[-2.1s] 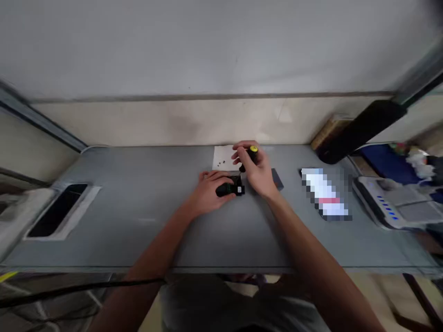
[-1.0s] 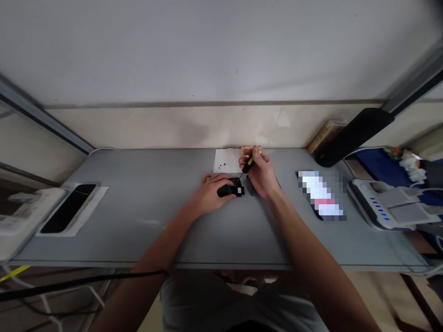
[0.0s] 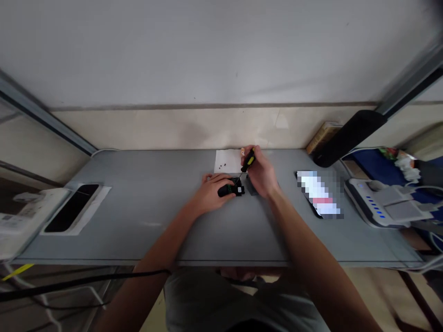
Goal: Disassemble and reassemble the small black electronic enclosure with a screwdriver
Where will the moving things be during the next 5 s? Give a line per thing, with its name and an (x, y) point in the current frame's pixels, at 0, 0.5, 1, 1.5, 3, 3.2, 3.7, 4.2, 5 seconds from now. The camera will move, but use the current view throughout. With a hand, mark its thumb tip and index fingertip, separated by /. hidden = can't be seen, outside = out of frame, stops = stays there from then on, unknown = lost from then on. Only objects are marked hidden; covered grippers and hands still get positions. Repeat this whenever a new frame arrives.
right hand: (258, 144)/(248, 151) (262, 141)/(245, 151) (267, 139)/(251, 152) (267, 141)/(252, 154) (253, 150)/(253, 156) (251, 149)/(255, 160) (262, 144)/(254, 156) (256, 147)/(254, 156) (251, 148)/(253, 161)

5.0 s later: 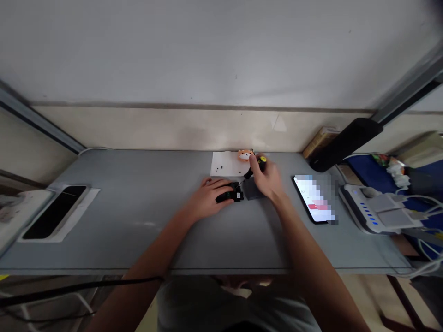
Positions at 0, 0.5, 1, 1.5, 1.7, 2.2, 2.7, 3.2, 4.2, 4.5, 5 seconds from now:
black and yellow screwdriver: (251, 172) (255, 166) (247, 169) (243, 171) (241, 172) (238, 173) stops
left hand: (231, 199)/(235, 193) (218, 178)/(224, 177) (223, 180)/(224, 182) (221, 182)/(221, 183) (211, 176)/(216, 174) (209, 182)/(217, 183) (213, 184)/(219, 185) stops
right hand: (250, 153)/(251, 166) (262, 148)/(262, 163) (260, 149)/(251, 165) (249, 155)/(247, 166) (244, 157)/(245, 167) (241, 158)/(242, 169) stops

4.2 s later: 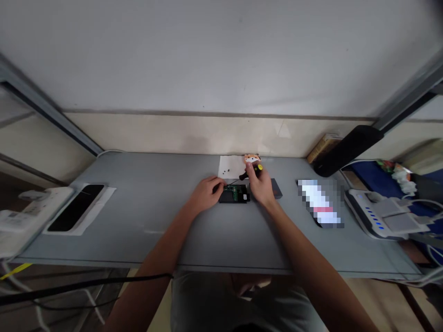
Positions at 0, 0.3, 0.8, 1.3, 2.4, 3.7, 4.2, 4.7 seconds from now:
black and yellow screwdriver: (244, 176) (245, 175) (244, 176) (246, 175) (243, 177) (237, 169) stops
right hand: (247, 162)/(247, 173) (248, 162)/(248, 172) (247, 163)/(246, 172) (252, 162)/(249, 173) (245, 164)/(246, 174) (247, 149)/(235, 152) (253, 147)/(235, 153) (251, 147)/(234, 154)

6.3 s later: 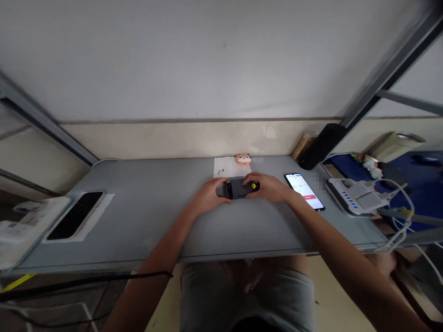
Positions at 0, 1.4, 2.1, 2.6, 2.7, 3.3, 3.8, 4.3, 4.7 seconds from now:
black and yellow screwdriver: (253, 186) (243, 167) (255, 164) (252, 169) (251, 169) (250, 170) (249, 166) (242, 168) (257, 163)
black enclosure base with circuit board: (228, 190) (235, 187) (236, 184) (236, 185) (236, 185) (237, 184) (237, 183) (237, 184) (232, 183)
dark gray vented enclosure cover: (241, 188) (240, 188) (237, 177) (237, 178) (236, 178) (237, 177) (238, 176) (237, 177) (233, 176)
left hand: (229, 202)/(230, 181) (228, 189)/(228, 186) (221, 176)/(226, 185) (222, 181)/(228, 182) (222, 181)/(228, 182) (223, 181)/(225, 180) (223, 184)/(226, 182) (225, 186)/(230, 181) (219, 183)/(223, 180)
right hand: (247, 196)/(242, 188) (249, 159)/(243, 167) (265, 150)/(256, 163) (260, 152)/(254, 167) (259, 153)/(254, 167) (259, 153)/(251, 168) (256, 154)/(250, 166) (246, 163)/(244, 168) (269, 151)/(259, 162)

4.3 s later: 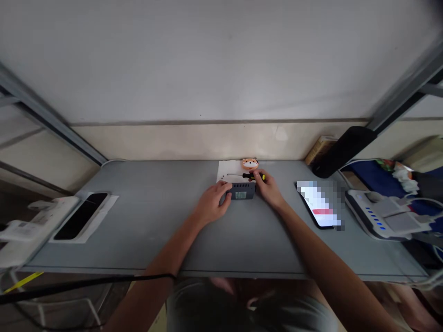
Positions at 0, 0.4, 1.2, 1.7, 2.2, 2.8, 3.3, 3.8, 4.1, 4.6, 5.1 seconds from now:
black and yellow screwdriver: (247, 175) (263, 170) (271, 177) (269, 177) (248, 173) (244, 175) (246, 175) (248, 175) (247, 176) (244, 177) (254, 173)
left hand: (228, 193)/(233, 189) (221, 190)/(225, 187) (236, 189)/(239, 189) (236, 189)/(243, 190) (244, 193)/(251, 191) (211, 181)/(219, 180) (214, 175)/(220, 176) (234, 195)/(235, 185) (237, 192)/(238, 188) (235, 191)/(236, 189) (233, 215)/(241, 181)
right hand: (251, 171)/(249, 175) (277, 158)/(267, 169) (281, 159)/(274, 173) (279, 159)/(273, 172) (254, 170)/(250, 172) (246, 177)/(242, 175) (250, 173)/(245, 173) (253, 172)/(247, 174) (252, 173)/(246, 175) (247, 177)/(243, 176) (263, 165)/(254, 171)

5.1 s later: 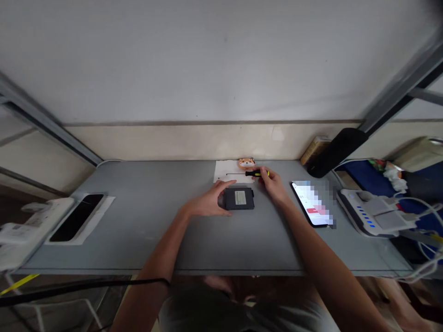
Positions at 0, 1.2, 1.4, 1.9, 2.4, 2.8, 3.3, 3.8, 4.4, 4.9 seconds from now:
black and yellow screwdriver: (250, 173) (254, 178) (255, 180) (256, 179) (255, 178) (255, 176) (242, 178) (242, 179) (268, 173) (266, 177)
left hand: (230, 215)/(237, 182) (224, 184)/(228, 186) (224, 186)/(229, 188) (224, 186)/(230, 187) (223, 186)/(231, 187) (225, 189)/(232, 190) (199, 176)/(208, 180) (204, 180)/(212, 186) (222, 187)/(231, 188) (233, 191)/(240, 188)
right hand: (259, 166)/(250, 171) (266, 162)/(256, 175) (267, 162)/(256, 176) (267, 162)/(257, 175) (266, 162)/(257, 175) (268, 161)/(256, 173) (246, 175)/(242, 177) (246, 174)/(242, 177) (278, 160)/(271, 170) (273, 161)/(271, 172)

